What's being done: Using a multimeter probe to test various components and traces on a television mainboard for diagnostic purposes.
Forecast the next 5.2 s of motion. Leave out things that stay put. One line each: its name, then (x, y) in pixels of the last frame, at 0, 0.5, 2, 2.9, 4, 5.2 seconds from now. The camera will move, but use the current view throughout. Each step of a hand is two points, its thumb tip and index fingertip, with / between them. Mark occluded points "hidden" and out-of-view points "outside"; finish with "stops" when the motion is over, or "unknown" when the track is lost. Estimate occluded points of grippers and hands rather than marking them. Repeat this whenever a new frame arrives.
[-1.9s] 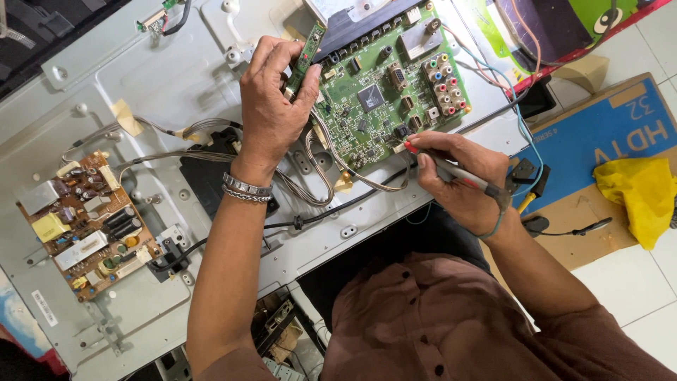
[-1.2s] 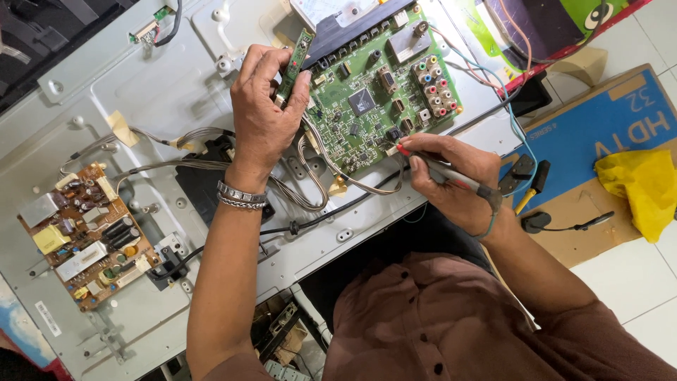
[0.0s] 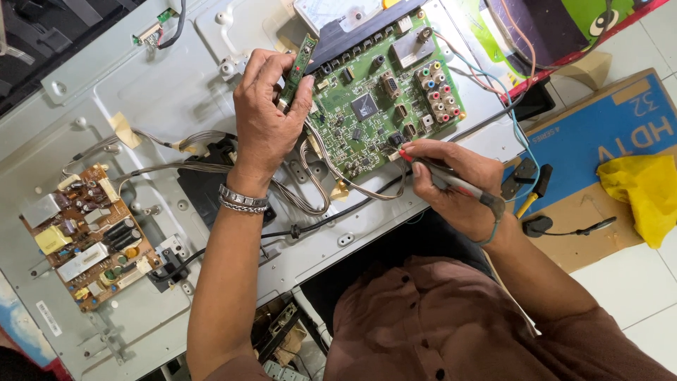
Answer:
grey and red multimeter probe: (452, 180) (451, 181) (436, 105) (432, 93) stops
right hand: (417, 164)/(410, 151) (417, 163)/(410, 152) (389, 106)/(384, 91) (384, 93)/(382, 91) (387, 88)/(384, 87) (391, 79)/(385, 85)

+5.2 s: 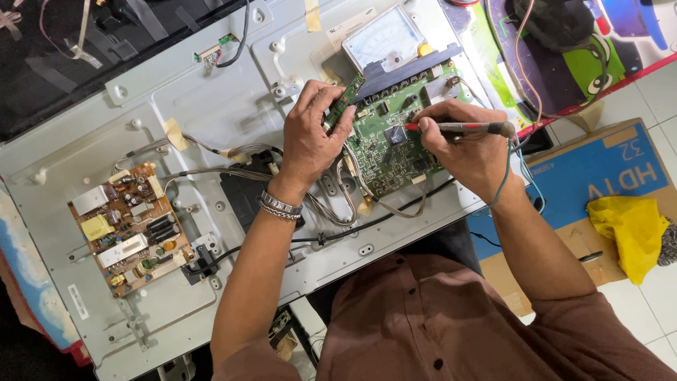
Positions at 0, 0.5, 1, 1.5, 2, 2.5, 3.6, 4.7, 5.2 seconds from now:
grey and red multimeter probe: (459, 127) (460, 126) (462, 124) (460, 131) (462, 131) (460, 134) (452, 132) (449, 134) (444, 139)
right hand: (425, 115)/(418, 119) (426, 114)/(419, 119) (428, 112)/(419, 117) (425, 114)/(416, 110) (423, 115)/(415, 116) (424, 116)/(416, 113) (414, 116)/(413, 103) (415, 128)/(410, 112) (411, 132)/(408, 116)

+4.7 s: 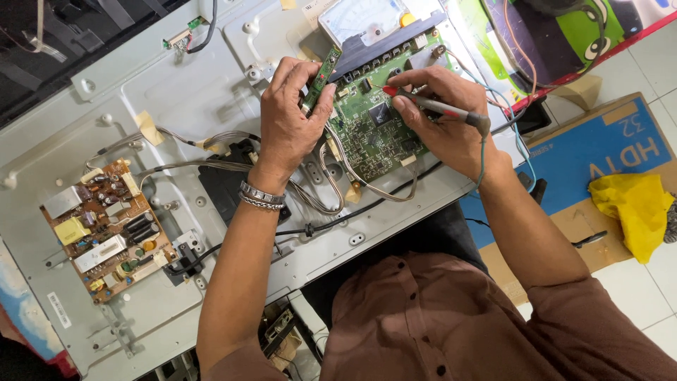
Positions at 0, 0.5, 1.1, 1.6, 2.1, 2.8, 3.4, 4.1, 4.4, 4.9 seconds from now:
grey and red multimeter probe: (436, 107) (431, 113) (432, 113) (431, 113) (430, 113) (431, 114) (433, 114) (498, 226) (548, 314) (450, 119)
right hand: (398, 103)/(392, 85) (394, 108)/(391, 90) (394, 107)/(392, 90) (393, 106)/(391, 90) (392, 106)/(390, 90) (392, 107)/(390, 91) (396, 106)/(391, 89) (540, 290)/(456, 271) (600, 344)/(456, 276) (410, 117)/(402, 101)

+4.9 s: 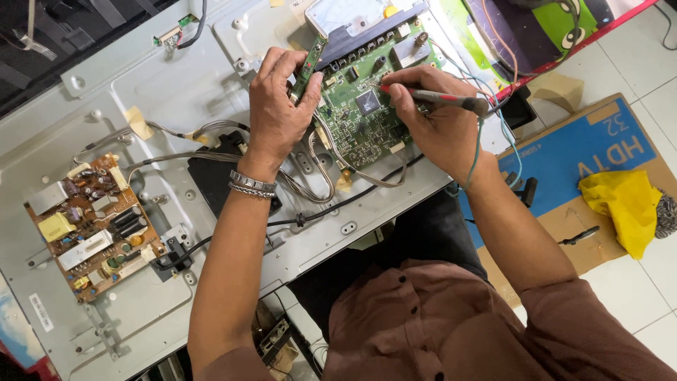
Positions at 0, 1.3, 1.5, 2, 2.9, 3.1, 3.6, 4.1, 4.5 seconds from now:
right hand: (395, 96)/(387, 82) (385, 89)/(383, 84) stops

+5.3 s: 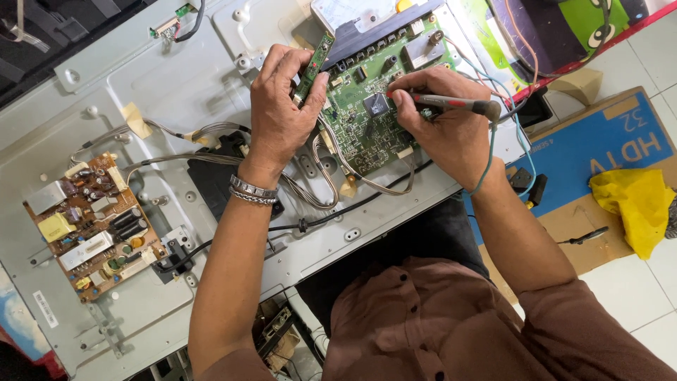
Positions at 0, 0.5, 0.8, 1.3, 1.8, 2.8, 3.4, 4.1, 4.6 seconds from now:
grey and red multimeter probe: (444, 102) (444, 101) (451, 104) (425, 147) (418, 145) (420, 145) (420, 146) (457, 99) (456, 99)
right hand: (396, 90)/(391, 90) (395, 90)/(392, 89) (401, 90)/(397, 86) (380, 132)/(377, 126) (371, 134)/(371, 129) (375, 130)/(372, 128) (375, 130)/(371, 128) (412, 117)/(406, 100) (415, 119)/(407, 97)

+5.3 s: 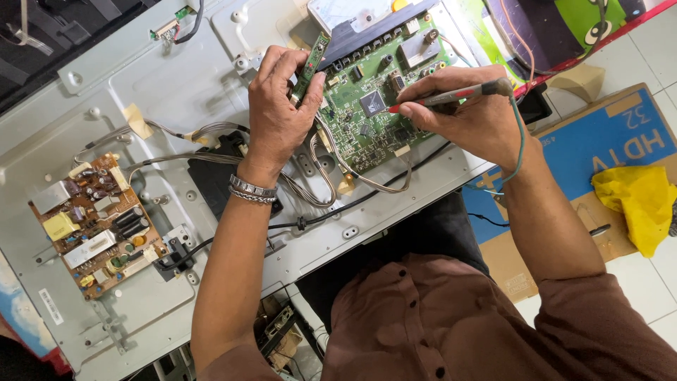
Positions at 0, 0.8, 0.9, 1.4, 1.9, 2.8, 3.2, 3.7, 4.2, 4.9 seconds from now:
grey and red multimeter probe: (451, 96) (456, 95) (455, 95) (453, 96) (456, 94) (457, 91) (461, 87) (457, 77) (453, 79) (463, 75)
right hand: (412, 115)/(409, 94) (410, 111)/(403, 96) (408, 112)/(403, 97) (407, 113)/(402, 99) (408, 113)/(403, 96) (409, 108)/(403, 96) (417, 106)/(409, 87) (412, 107)/(403, 91) (411, 106)/(403, 91) (415, 95)/(410, 86)

